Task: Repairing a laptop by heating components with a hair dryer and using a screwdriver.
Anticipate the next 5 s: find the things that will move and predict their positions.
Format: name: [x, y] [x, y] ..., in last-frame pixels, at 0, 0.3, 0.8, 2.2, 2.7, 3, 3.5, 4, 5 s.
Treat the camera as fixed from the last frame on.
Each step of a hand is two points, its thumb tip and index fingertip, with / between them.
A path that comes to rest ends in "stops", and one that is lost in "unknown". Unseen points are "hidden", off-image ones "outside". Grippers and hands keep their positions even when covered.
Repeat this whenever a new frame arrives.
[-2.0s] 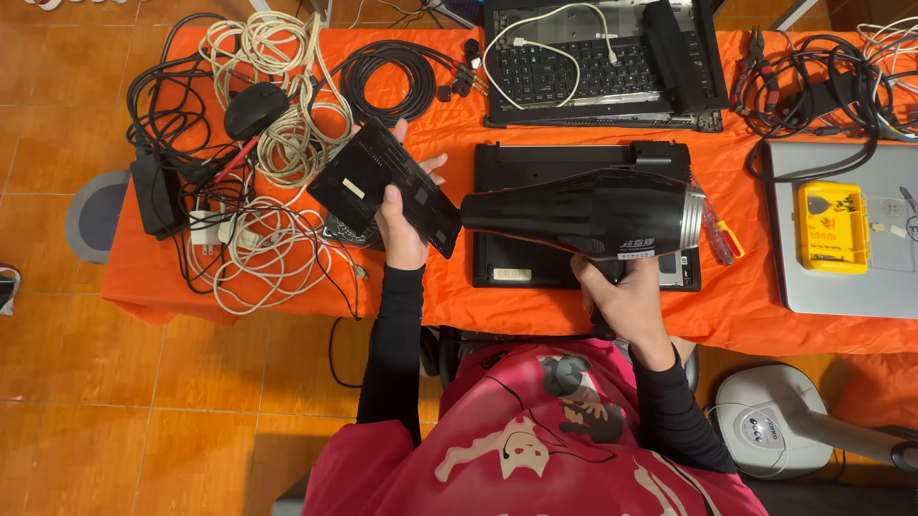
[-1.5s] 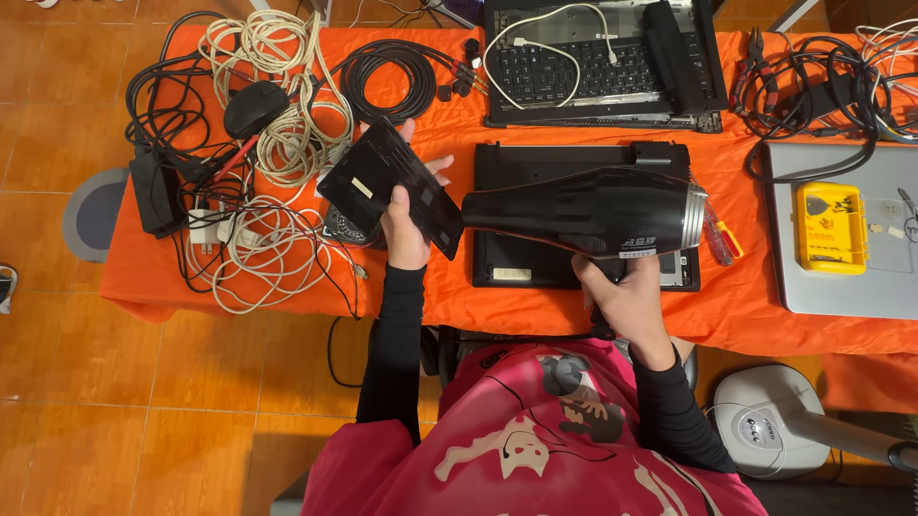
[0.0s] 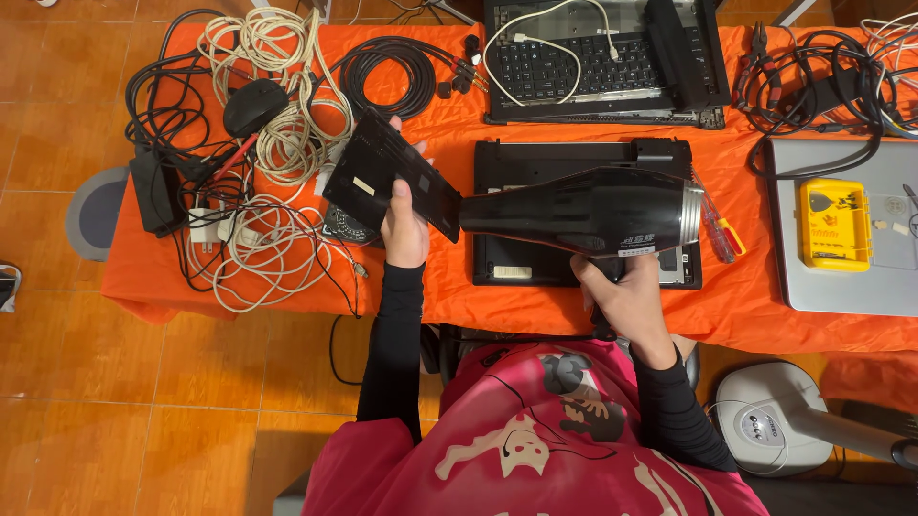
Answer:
black hair dryer: [594, 214] [598, 213] [604, 211] [631, 204] [641, 205] [648, 203] stops
black laptop bottom access cover: [390, 178] [393, 177] [401, 176] [439, 187] [447, 190] [458, 196] [459, 190] [452, 189] [456, 199]
left hand: [397, 181]/[398, 140] [399, 183]/[407, 144] [408, 186]/[421, 151] [454, 201]/[459, 159] [461, 202]/[468, 159] [470, 208]/[477, 174] [466, 199]/[485, 181] [467, 192]/[447, 138] [470, 218]/[463, 152]
right hand: [577, 259]/[583, 258] [579, 257]/[583, 256] [581, 256]/[583, 257] [599, 251]/[603, 247] [607, 249]/[608, 248] [612, 250]/[613, 248] [619, 247]/[619, 244] [605, 253]/[604, 256] [613, 250]/[610, 251]

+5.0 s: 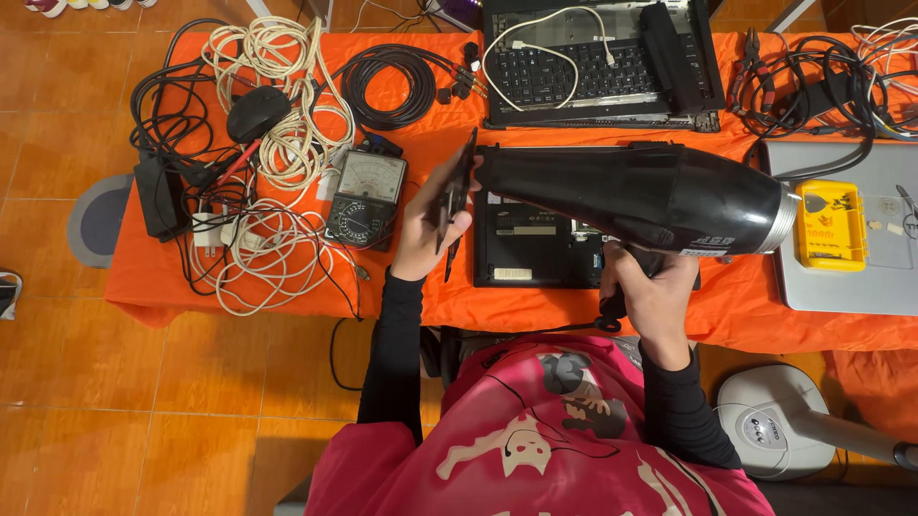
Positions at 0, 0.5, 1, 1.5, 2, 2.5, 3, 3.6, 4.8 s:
black hair dryer: [654, 201] [650, 200] [641, 203] [653, 202] [654, 203] [656, 203] [659, 199] [649, 196] [602, 218]
black laptop bottom access cover: [458, 198] [436, 202] [428, 200] [454, 200] [451, 200] [458, 204] [460, 203] [445, 202] [390, 193]
left hand: [472, 216]/[465, 151] [437, 222]/[458, 209] [430, 218]/[445, 210] [460, 220]/[460, 193] [460, 217]/[463, 197] [466, 219]/[485, 203] [465, 218]/[485, 202] [452, 220]/[460, 186] [390, 227]/[404, 153]
right hand: [614, 247]/[610, 249] [611, 248]/[610, 245] [603, 250]/[603, 250] [610, 248]/[608, 247] [609, 249]/[609, 251] [615, 247]/[613, 247] [617, 244]/[616, 244] [610, 241]/[611, 239] [579, 259]/[585, 258]

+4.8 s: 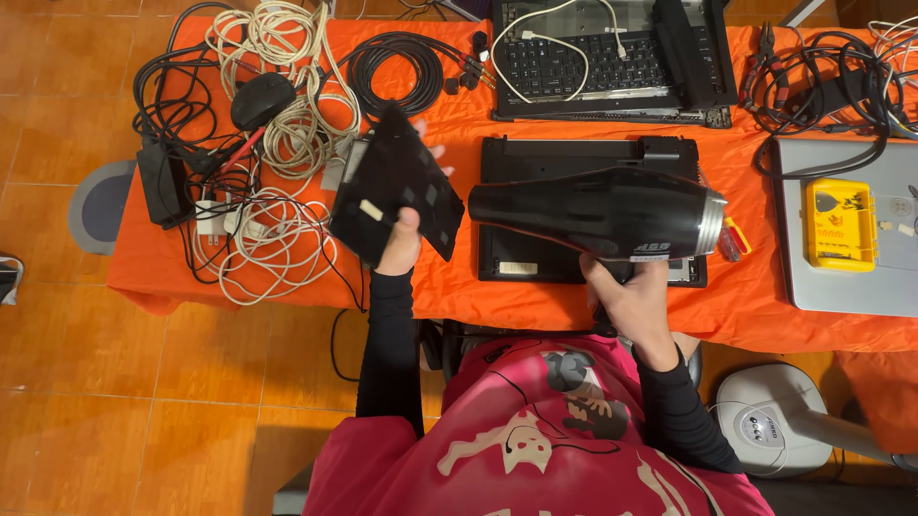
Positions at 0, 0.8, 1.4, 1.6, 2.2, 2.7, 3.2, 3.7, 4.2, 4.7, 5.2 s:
black hair dryer: [610, 215] [652, 206] [652, 201] [654, 200] [646, 188] [640, 187] [645, 184] [647, 182] [625, 189] [596, 217] [587, 225]
black laptop bottom access cover: [396, 186] [456, 197] [456, 199] [456, 199] [459, 198] [466, 203] [464, 201] [458, 200] [429, 194] [382, 181] [366, 175]
left hand: [396, 220]/[411, 147] [469, 199]/[459, 147] [471, 196]/[458, 145] [470, 198]/[457, 148] [473, 198]/[461, 173] [477, 207]/[462, 186] [475, 210]/[460, 189] [466, 217]/[464, 190] [448, 208]/[456, 173] [392, 199]/[405, 138] [371, 192]/[384, 132]
right hand: [585, 256]/[591, 255] [604, 251]/[601, 258] [606, 248]/[602, 258] [606, 247]/[602, 250] [604, 237]/[602, 236] [602, 235]/[601, 228] [606, 235]/[604, 228] [606, 228]/[605, 224] [593, 237]/[597, 232] [579, 262]/[581, 264] [569, 270]/[573, 272]

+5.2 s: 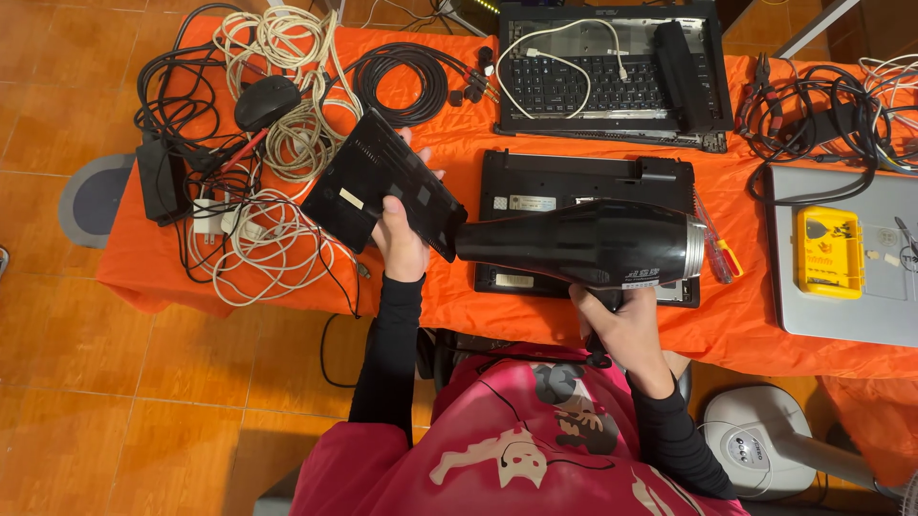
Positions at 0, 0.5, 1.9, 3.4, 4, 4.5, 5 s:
black hair dryer: [594, 245] [592, 245] [620, 224] [645, 200] [657, 207] stops
black laptop bottom access cover: [382, 185] [379, 188] [439, 202] [459, 215] [461, 212] [469, 204] [476, 212]
left hand: [387, 201]/[401, 144] [382, 210]/[382, 138] [468, 240]/[444, 167] [473, 249]/[464, 189] [472, 244]/[463, 186] [481, 227]/[468, 174] [486, 231]/[480, 183]
right hand: [575, 288]/[578, 291] [574, 286]/[576, 287] [587, 270]/[585, 268] [601, 249]/[602, 246] [611, 250]/[612, 244] stops

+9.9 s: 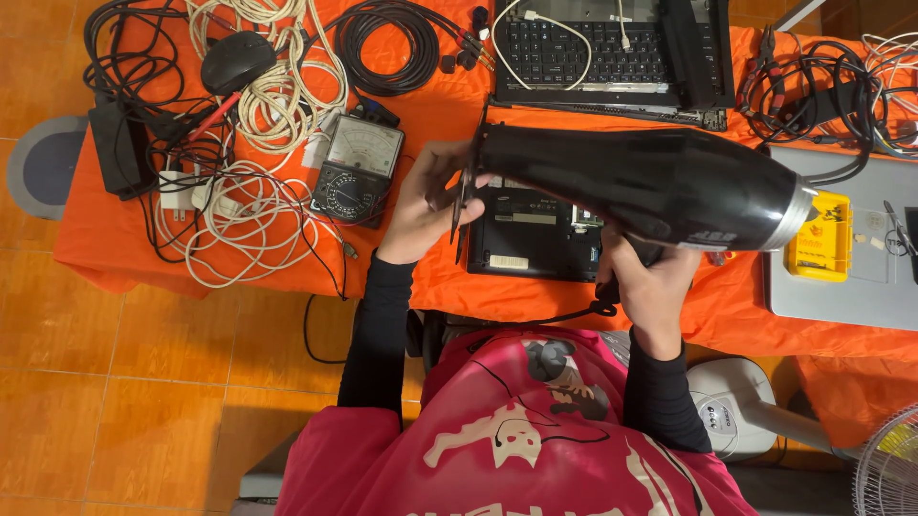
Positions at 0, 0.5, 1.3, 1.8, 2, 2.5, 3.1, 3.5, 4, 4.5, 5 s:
black hair dryer: [660, 186] [638, 201] [610, 203] [588, 108] [519, 40] [417, 55] [401, 53] stops
black laptop bottom access cover: [468, 186] [420, 154] [382, 170] [408, 165] [345, 151] [330, 162] [419, 171] [624, 45] [652, 8] outside [628, 14]
left hand: [479, 204]/[469, 153] [444, 196]/[416, 107] [389, 203]/[415, 135] [428, 189]/[417, 122] [347, 152]/[372, 111] [308, 165]/[369, 116] [403, 176]/[444, 125] [538, 150]/[519, 58] [481, 77]/[478, 50] [503, 70]/[497, 44] [520, 49]/[516, 24]
right hand: [610, 231]/[609, 229] [599, 246]/[600, 241] [585, 245]/[590, 241] [554, 171]/[559, 187] [501, 107]/[506, 113] [419, 90]/[421, 101] [492, 173]/[468, 174] [658, 75]/[647, 76] [673, 32]/[659, 33] [665, 12]/[654, 4] [639, 34]/[659, 5]

